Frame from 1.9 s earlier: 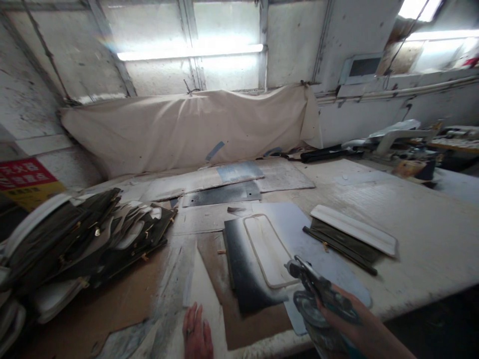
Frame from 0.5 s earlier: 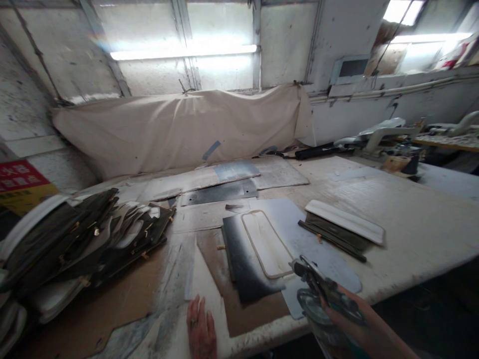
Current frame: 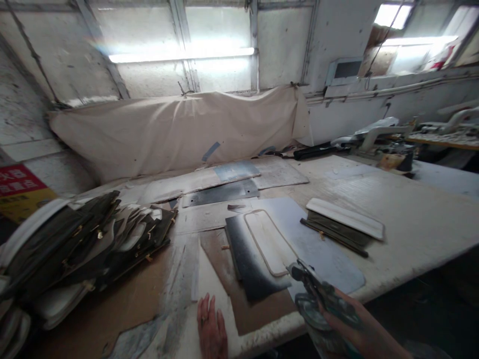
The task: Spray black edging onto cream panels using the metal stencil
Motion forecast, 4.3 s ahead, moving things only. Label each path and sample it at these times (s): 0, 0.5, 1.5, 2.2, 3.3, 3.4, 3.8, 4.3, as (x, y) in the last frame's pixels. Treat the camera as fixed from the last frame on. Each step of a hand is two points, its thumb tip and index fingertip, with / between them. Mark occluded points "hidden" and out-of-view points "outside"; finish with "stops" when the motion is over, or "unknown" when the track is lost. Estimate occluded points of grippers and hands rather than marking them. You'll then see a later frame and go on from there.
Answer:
spray gun with metal cup and green hose: (318, 302) (344, 295) (345, 326) (372, 323) (371, 351) (375, 351) (390, 350) outside
right hand: (318, 309)/(312, 301) (344, 299)/(338, 295) (348, 337)/(343, 336) (373, 335)/(362, 323) outside/(355, 346) unknown

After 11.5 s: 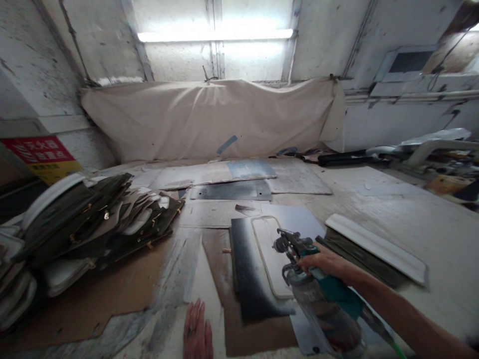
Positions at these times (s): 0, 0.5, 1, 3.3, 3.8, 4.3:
spray gun with metal cup and green hose: (313, 276) (329, 301) (355, 344) (156, 279) (163, 268) (175, 267)
right hand: (301, 264)/(300, 266) (324, 293)/(323, 296) (364, 355)/(358, 352) (116, 288)/(120, 279) (132, 295)/(145, 262) (261, 319)/(260, 297)

